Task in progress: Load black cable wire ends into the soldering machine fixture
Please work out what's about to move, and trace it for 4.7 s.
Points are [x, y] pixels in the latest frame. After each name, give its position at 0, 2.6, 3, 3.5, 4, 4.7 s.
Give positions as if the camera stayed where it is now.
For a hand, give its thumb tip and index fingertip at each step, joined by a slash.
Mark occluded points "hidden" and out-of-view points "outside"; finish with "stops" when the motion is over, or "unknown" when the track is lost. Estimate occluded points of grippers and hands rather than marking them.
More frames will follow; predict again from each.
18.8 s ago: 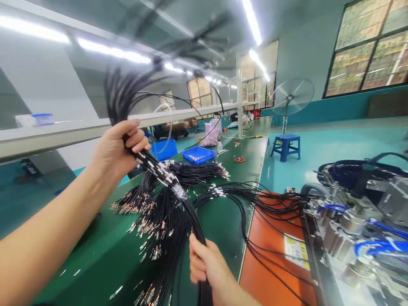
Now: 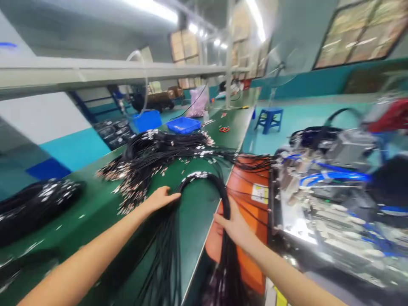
bundle of black cables: [199, 176] hidden [200, 167] stops
single black cable: hidden hidden hidden hidden [258, 239] [289, 261]
left hand: [179, 196]/[172, 196] [67, 268]/[62, 274] [88, 218]/[84, 222] [237, 257]/[238, 260] [242, 219]/[245, 222] [303, 266]/[310, 266]

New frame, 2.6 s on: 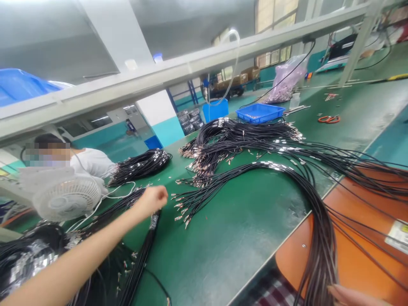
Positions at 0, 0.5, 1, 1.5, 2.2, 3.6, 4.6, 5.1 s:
left hand: [168, 200]/[166, 201] [178, 174]/[175, 176] [337, 289]/[331, 292] [370, 251]/[374, 259] outside outside outside outside

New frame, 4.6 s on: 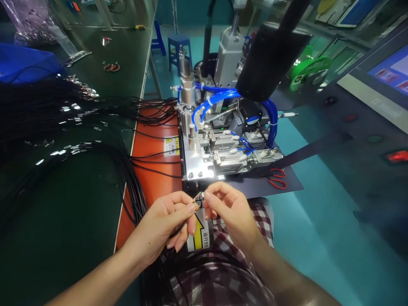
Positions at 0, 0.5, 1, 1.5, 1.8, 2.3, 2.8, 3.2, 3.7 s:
single black cable: [188, 211] [189, 209] [191, 210] [195, 212] [197, 212] [199, 215] [197, 209] stops
left hand: [199, 203]/[193, 216] [199, 203]/[195, 216] [202, 205]/[197, 213] [207, 209]/[202, 213] [207, 207]/[205, 211] [210, 208]/[210, 208] [204, 198]/[200, 208] stops
right hand: [203, 193]/[207, 198] [202, 192]/[206, 199] [204, 198]/[206, 205] [208, 200]/[210, 210] [209, 200]/[211, 210] [210, 204]/[211, 215] [211, 201]/[213, 211] [211, 202]/[208, 204] [209, 214]/[204, 212]

